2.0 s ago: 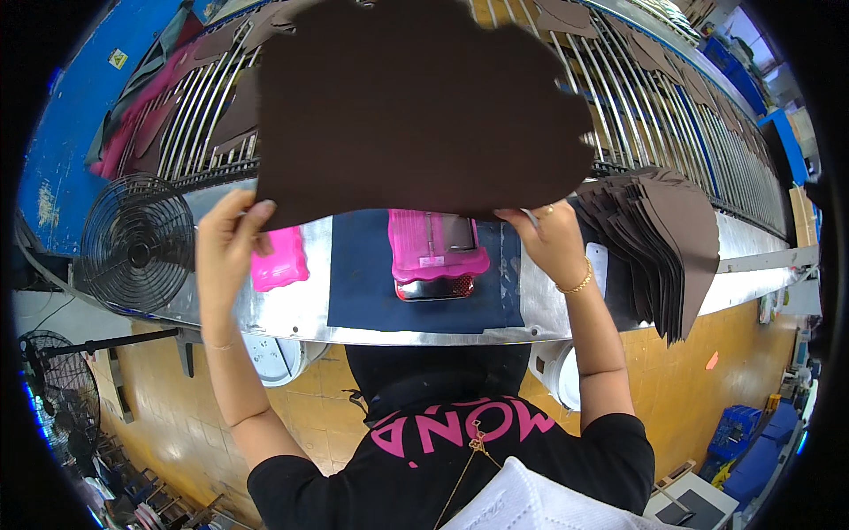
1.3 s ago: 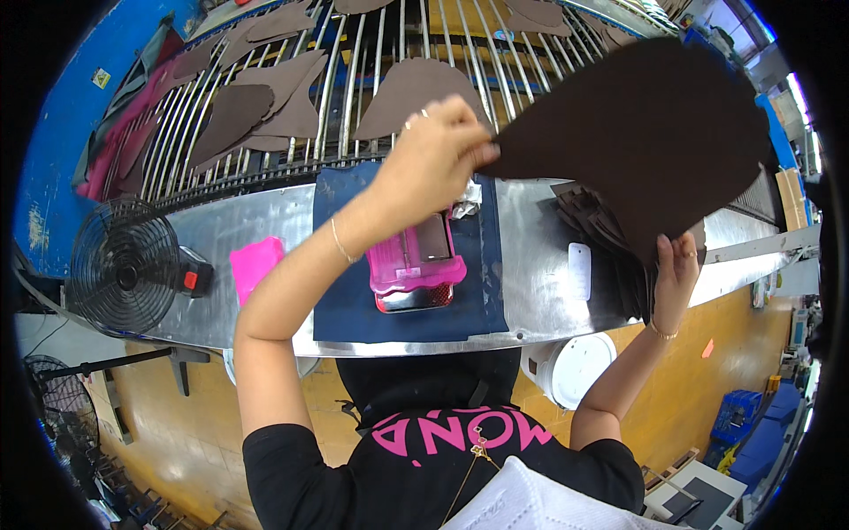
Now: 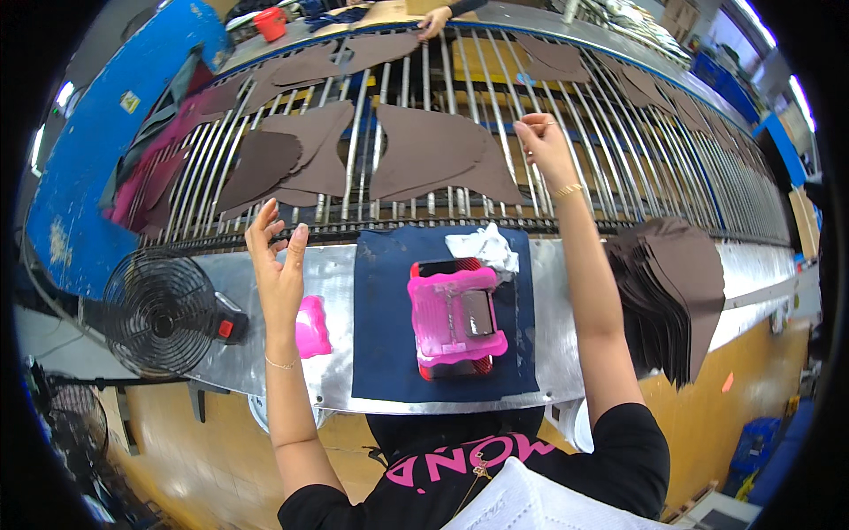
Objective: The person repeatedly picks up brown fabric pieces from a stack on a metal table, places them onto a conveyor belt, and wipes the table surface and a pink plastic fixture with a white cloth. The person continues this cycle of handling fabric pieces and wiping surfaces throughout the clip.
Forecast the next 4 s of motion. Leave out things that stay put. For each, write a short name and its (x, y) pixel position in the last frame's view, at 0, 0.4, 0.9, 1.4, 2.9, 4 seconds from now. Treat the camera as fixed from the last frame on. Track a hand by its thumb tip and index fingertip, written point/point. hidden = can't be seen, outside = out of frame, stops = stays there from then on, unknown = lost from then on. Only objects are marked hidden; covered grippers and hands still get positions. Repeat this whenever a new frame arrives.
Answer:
brown fabric piece: (690, 269) (690, 269) (691, 277) (581, 171) (602, 199) (598, 183)
left hand: (303, 228)/(276, 202) (321, 229)/(323, 209) (329, 236)/(337, 227) (385, 245)/(386, 197) (487, 240)/(480, 228) (528, 150)/(513, 135)
right hand: (519, 127)/(526, 126) (709, 319)/(718, 327) (708, 332)/(721, 337) (693, 269)/(701, 249) (658, 313)/(659, 312) (707, 164)/(699, 141)

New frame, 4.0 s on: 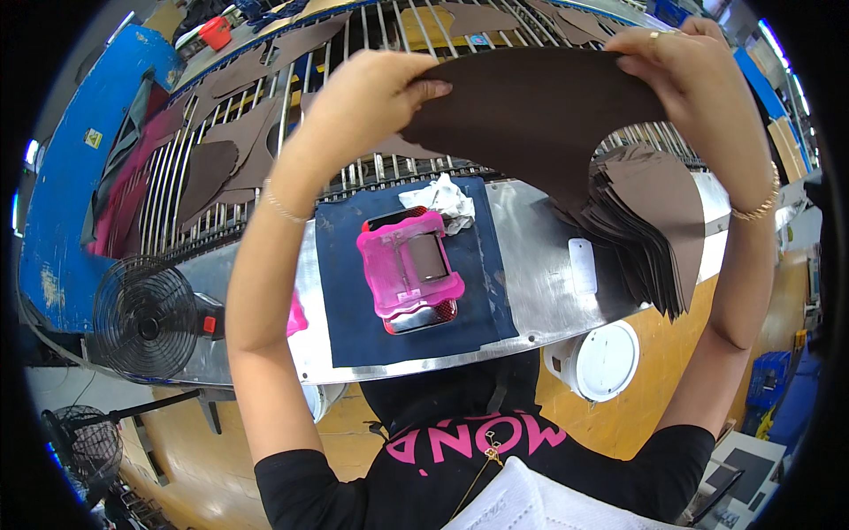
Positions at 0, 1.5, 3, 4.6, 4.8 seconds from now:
brown fabric piece: (537, 113) (352, 103) hidden hidden hidden
brown fabric piece: (666, 199) (662, 200) (318, 162) (363, 110) (356, 114)
left hand: (443, 88)/(430, 79) (298, 140)/(280, 134) (232, 289)/(234, 294) (329, 123)/(319, 123) (332, 120)/(301, 119)
right hand: (635, 61)/(621, 40) (687, 255)/(704, 270) (437, 241)/(434, 217) (698, 274)/(708, 272) (691, 273)/(703, 279)

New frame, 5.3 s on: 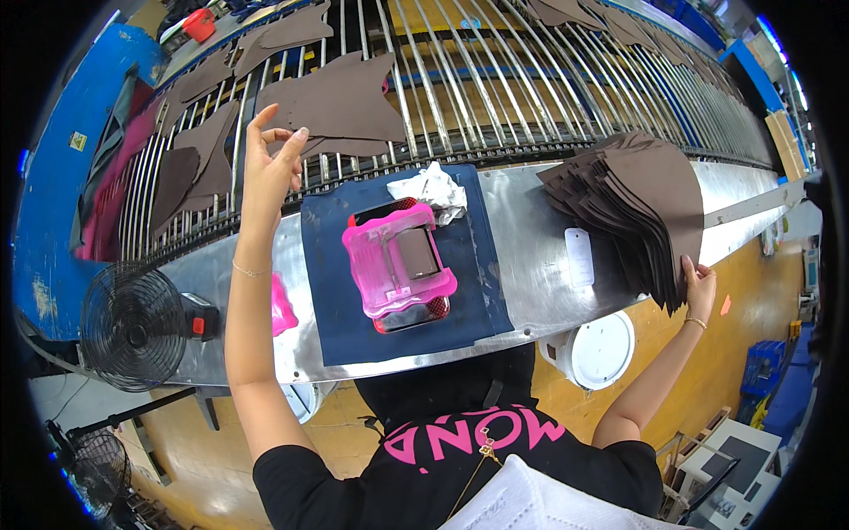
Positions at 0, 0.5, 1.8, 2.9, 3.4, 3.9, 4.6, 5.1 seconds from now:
brown fabric piece: (663, 192) (706, 143) (455, 199) (441, 69) (415, 87) stops
stained white cloth: (431, 192) (431, 192) (431, 192) (431, 192) (431, 192) (430, 192) (435, 145) (453, 127)
left hand: (305, 130)/(277, 109) (350, 139)/(328, 99) (316, 258)/(310, 258) (376, 357)/(307, 210) (395, 327)/(323, 222) (347, 343)/(254, 227) (347, 179)/(344, 151) (406, 141)/(398, 128)
right hand: (683, 256)/(695, 269) (733, 236)/(734, 228) (521, 235)/(520, 229) (515, 84)/(512, 77) (495, 108)/(497, 99) (448, 180)/(443, 171) (459, 125)/(459, 121) (466, 69)/(473, 69)

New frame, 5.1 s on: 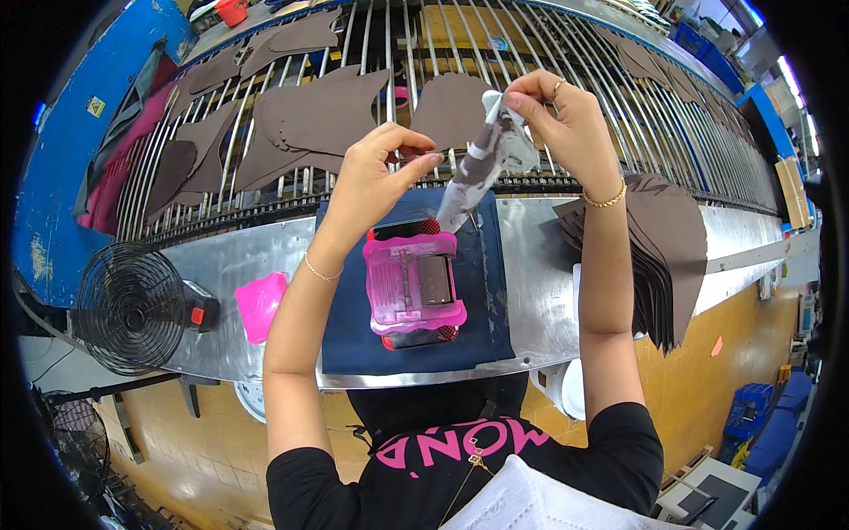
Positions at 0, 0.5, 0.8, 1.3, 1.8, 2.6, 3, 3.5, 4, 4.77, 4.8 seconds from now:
stained white cloth: (488, 156) (484, 135) (504, 137) (522, 145) (556, 148) (547, 139) (501, 165) (538, 177) (519, 171) (486, 171) (486, 172)
left hand: (436, 162)/(429, 147) (441, 187)/(409, 149) (460, 183)/(437, 153) (466, 176)/(457, 154) (493, 170)/(485, 146) (496, 163)/(486, 144) (494, 151)/(478, 137) (497, 184)/(484, 162) (470, 176)/(482, 170) (463, 156)/(449, 128) (463, 157)/(443, 124)
right hand: (506, 99)/(512, 99) (508, 69)/(516, 68) (514, 65)/(523, 69) (531, 73)/(539, 75) (572, 79)/(575, 79) (588, 64)/(592, 67) (495, 163)/(517, 143) (520, 152)/(530, 156) (506, 149)/(521, 155) (480, 191)/(490, 160) (478, 194)/(485, 162)

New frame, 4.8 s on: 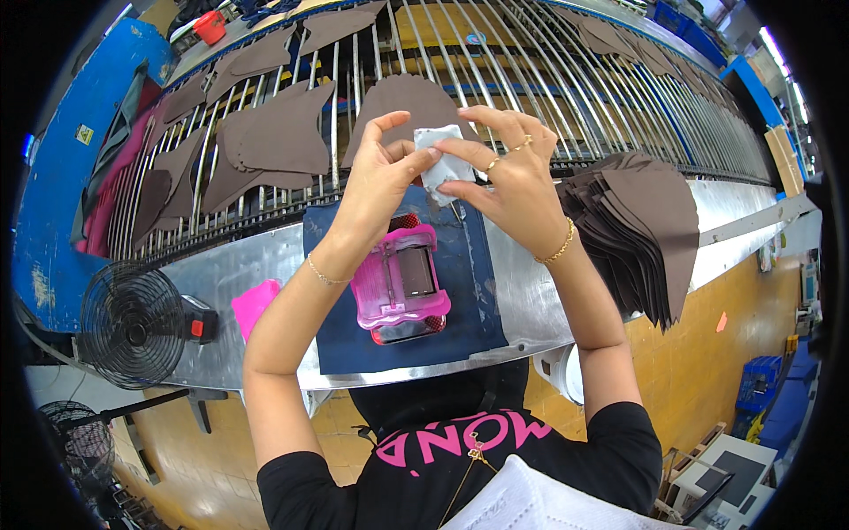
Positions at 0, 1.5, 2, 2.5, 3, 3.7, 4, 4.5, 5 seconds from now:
stained white cloth: (444, 160) (411, 250) (393, 280) (404, 285) (386, 228) (386, 196) (400, 208) (396, 251) (396, 241)
left hand: (434, 151)/(413, 121) (388, 358)/(337, 228) (405, 347)/(328, 235) (405, 341)/(331, 235) (404, 336)/(335, 235) stops
right hand: (450, 185)/(453, 152) (410, 223)/(392, 229) (401, 252)/(382, 263) (395, 262)/(387, 264) (395, 219)/(371, 224) (385, 208)/(374, 208) (399, 218)/(384, 225) (403, 248)/(390, 256) (400, 229)/(383, 231)

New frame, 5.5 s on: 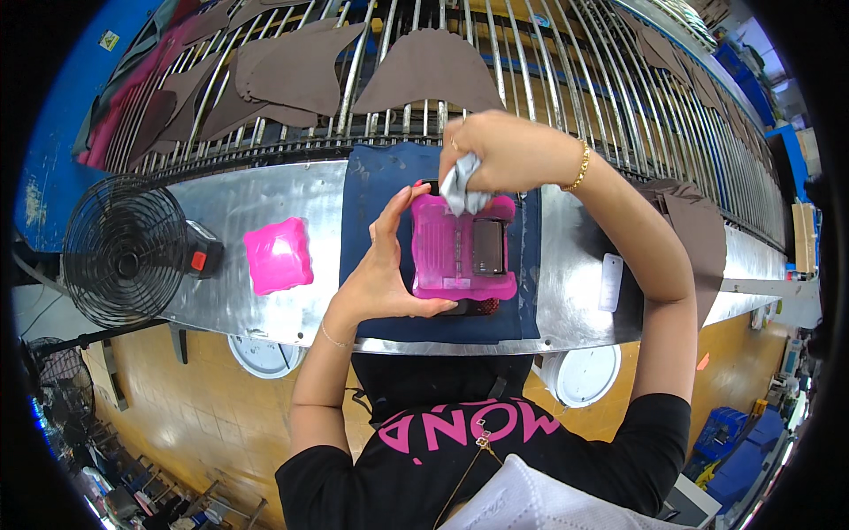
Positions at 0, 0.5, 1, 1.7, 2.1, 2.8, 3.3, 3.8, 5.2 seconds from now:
stained white cloth: (463, 187) (453, 174) (465, 204) (442, 209) (470, 183) (473, 202) (502, 200) (543, 190) (515, 202)
right hand: (469, 184)/(449, 182) (459, 178)/(437, 182) (479, 203)/(450, 208) (457, 207)/(425, 210) (476, 189)/(448, 194) (483, 202)/(453, 200) (508, 205)/(484, 199) (545, 201)/(525, 190) (512, 212)/(513, 201)

